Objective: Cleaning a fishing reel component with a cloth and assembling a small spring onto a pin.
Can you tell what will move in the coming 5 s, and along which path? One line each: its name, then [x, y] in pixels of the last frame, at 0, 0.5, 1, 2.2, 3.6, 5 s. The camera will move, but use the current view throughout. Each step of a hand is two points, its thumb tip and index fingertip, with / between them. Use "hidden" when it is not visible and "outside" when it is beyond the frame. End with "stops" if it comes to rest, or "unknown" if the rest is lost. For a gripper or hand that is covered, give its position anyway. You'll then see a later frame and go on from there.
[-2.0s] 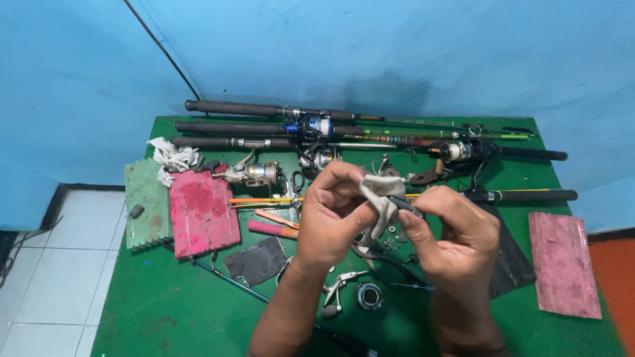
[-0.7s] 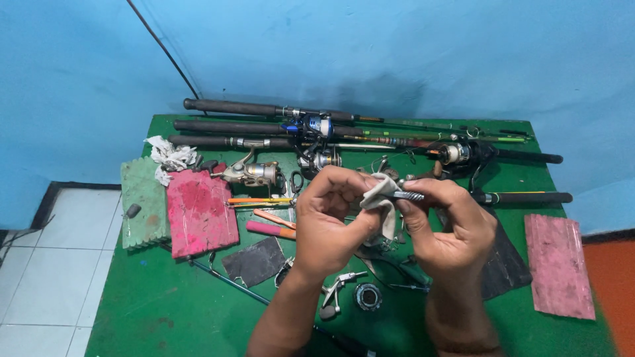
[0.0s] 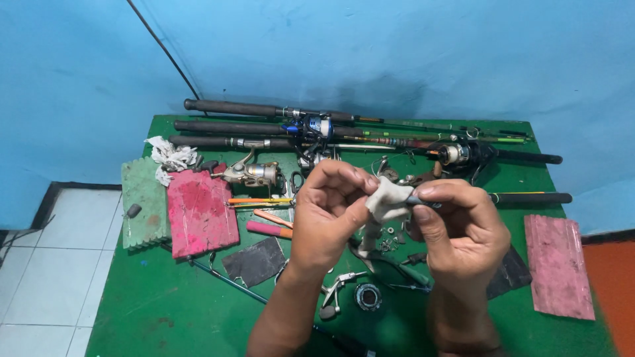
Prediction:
off-white cleaning cloth: [385, 202] [396, 194] [386, 182] [394, 197] [387, 190] [390, 197]
silver pinion gear shaft: [418, 200] [437, 192] [429, 201] [412, 189] [407, 201] [406, 198]
left hand: [374, 200]/[357, 183] [379, 191]/[382, 172] [377, 206]/[380, 198] [387, 193]/[390, 191] [400, 205]/[395, 194] [406, 204]/[396, 195]
right hand: [417, 204]/[424, 198] [451, 199]/[454, 191] [435, 210]/[444, 201] [423, 196]/[425, 192] [415, 211]/[403, 199] [418, 201]/[405, 194]

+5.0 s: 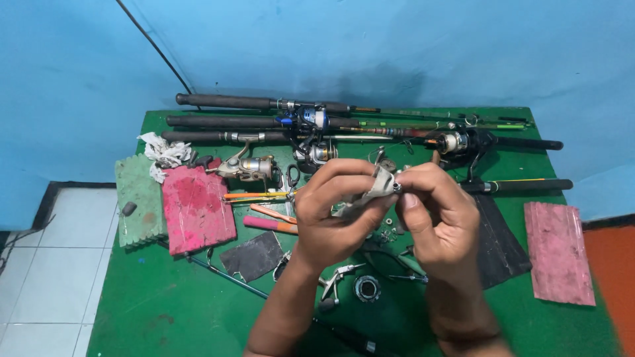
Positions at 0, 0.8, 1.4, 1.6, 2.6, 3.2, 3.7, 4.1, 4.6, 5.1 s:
off-white cleaning cloth: [379, 185] [379, 187] [383, 187] [381, 187] [370, 186] [365, 184] [368, 193] [370, 180] [371, 187] [391, 179]
silver pinion gear shaft: [397, 187] [392, 189] [395, 186] [395, 188] [391, 186] [386, 183] [394, 179] [406, 180] stops
left hand: [396, 193]/[385, 183] [382, 188]/[378, 189] [377, 192]/[378, 190] [380, 195]/[380, 187] [385, 193]/[377, 184] [378, 186]/[371, 181] [357, 177]/[357, 168] [359, 175]/[367, 167] [355, 180]/[367, 172] [383, 198]/[393, 189]
right hand: [409, 189]/[396, 183] [394, 191]/[394, 194] [398, 193]/[403, 193] [400, 193]/[404, 194] [394, 185]/[398, 201] [395, 180]/[390, 198] [397, 186]/[401, 175] [412, 186]/[398, 170] [415, 192]/[415, 145] [412, 191]/[415, 157]

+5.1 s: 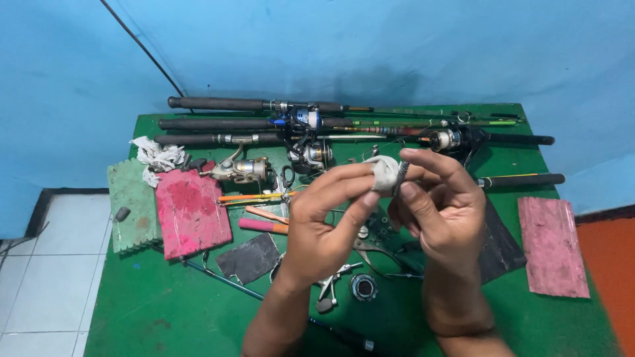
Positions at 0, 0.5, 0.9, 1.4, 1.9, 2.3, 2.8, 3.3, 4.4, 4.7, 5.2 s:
off-white cleaning cloth: [383, 174] [367, 183] [329, 202] [338, 328] [287, 287] stops
silver pinion gear shaft: [401, 176] [416, 174] [536, 204] [513, 211] [435, 195] [414, 227] [354, 223] [350, 213] [413, 200] [413, 201] [423, 204]
small dark folded piece: hidden hidden hidden hidden hidden hidden hidden hidden [427, 198] [450, 197] [439, 204]
left hand: [376, 193]/[385, 184] [349, 174]/[359, 166] [296, 199]/[306, 185] [339, 310]/[331, 304] [416, 247]/[403, 195] [418, 232]/[413, 225] [359, 224]/[343, 218] [355, 223]/[335, 184] [406, 213]/[402, 208] [402, 211]/[395, 209] [406, 218]/[409, 219]
right hand: [404, 185]/[406, 152] [411, 178]/[434, 157] [531, 220]/[550, 191] [514, 223]/[518, 195] [438, 198]/[441, 187] [423, 229]/[443, 203] [409, 230]/[404, 230] [406, 238]/[408, 234] [433, 211]/[430, 191] [449, 205]/[460, 198] [433, 204]/[442, 201]

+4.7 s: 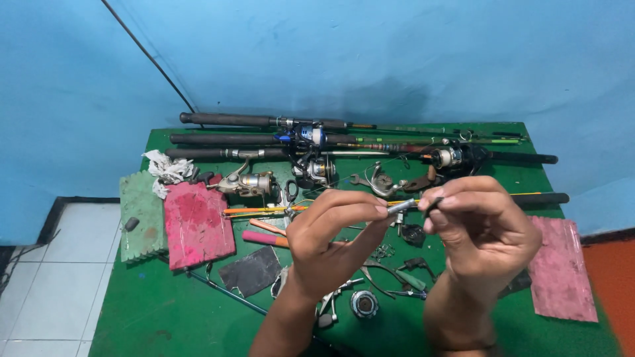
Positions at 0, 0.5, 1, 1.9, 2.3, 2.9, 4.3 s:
silver pinion gear shaft: [399, 207] [408, 209] [393, 192] [385, 191] [382, 192] [389, 196] [391, 202]
small dark folded piece: [435, 204] [423, 210] [401, 188] [390, 182] [389, 182] [396, 182] [396, 189]
left hand: [390, 217]/[382, 214] [392, 223]/[395, 223] [388, 203]/[389, 193] [381, 201]/[381, 189] [380, 201]/[381, 190] [387, 207]/[388, 195] [392, 214]/[393, 205]
right hand: [433, 212]/[444, 206] [417, 210]/[426, 208] [395, 193]/[406, 177] [394, 183]/[398, 173] [390, 183]/[395, 174] [400, 185]/[405, 178] [396, 191]/[405, 185]

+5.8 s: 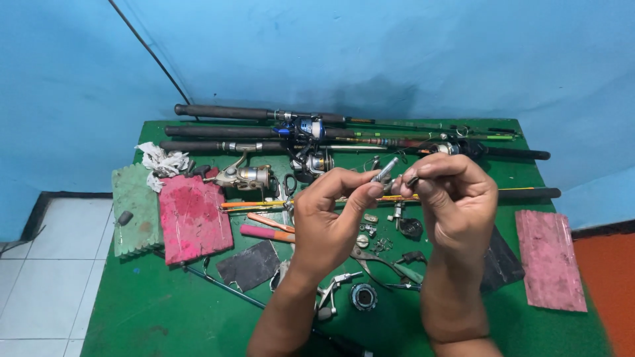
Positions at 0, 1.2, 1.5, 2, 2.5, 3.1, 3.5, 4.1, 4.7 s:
silver pinion gear shaft: [385, 171] [405, 186] [406, 182] [406, 177] [403, 188] [401, 184] [400, 179] [384, 167] [395, 182]
small dark folded piece: [412, 182] [396, 188] [404, 179] [404, 175] [394, 191] [393, 183] [398, 171] [405, 178] [396, 180]
left hand: [376, 183]/[378, 176] [391, 195]/[389, 188] [396, 197]/[397, 190] [394, 188]/[395, 178] [392, 198]/[392, 189] [383, 195]/[383, 184] [390, 191]/[392, 179] [374, 181]/[373, 167] [383, 186]/[385, 177]
right hand: [416, 180]/[421, 173] [400, 188]/[405, 178] [404, 182]/[409, 178] [409, 177]/[411, 162] [392, 194]/[395, 174] [393, 187]/[396, 176] [405, 173]/[398, 172] [405, 177]/[404, 171] [387, 183]/[398, 167]

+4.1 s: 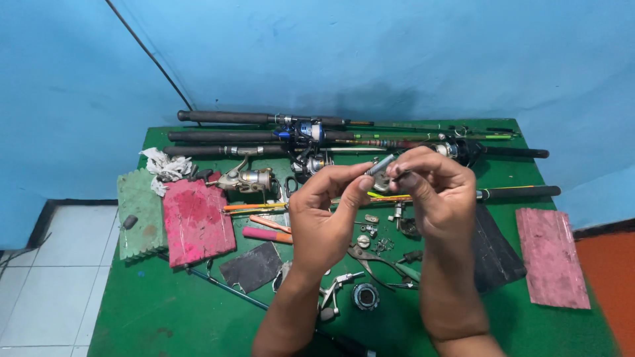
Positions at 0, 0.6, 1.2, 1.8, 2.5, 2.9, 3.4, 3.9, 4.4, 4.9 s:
silver pinion gear shaft: [379, 166] [390, 179] [395, 178] [392, 176] [381, 174] [385, 175] [383, 172] [394, 179] [371, 161] [375, 164]
small dark folded piece: [401, 177] [392, 179] [391, 178] [387, 175] [392, 167] [396, 167] [394, 169] [404, 176] [414, 177] [404, 177]
left hand: [370, 179]/[368, 165] [378, 185]/[380, 175] [382, 187]/[384, 176] [377, 184]/[380, 175] [373, 178]/[375, 169] [378, 182]/[380, 171] [376, 180]/[376, 169] [389, 187]/[389, 179] [361, 170]/[362, 162] [364, 175]/[367, 167]
right hand: [401, 176]/[400, 170] [383, 181]/[394, 165] [388, 184]/[398, 174] [384, 182]/[396, 172] [392, 169]/[394, 166] [391, 173]/[397, 166] [386, 175]/[393, 160] [395, 181]/[398, 165] [409, 185]/[413, 188] [399, 183]/[407, 177]

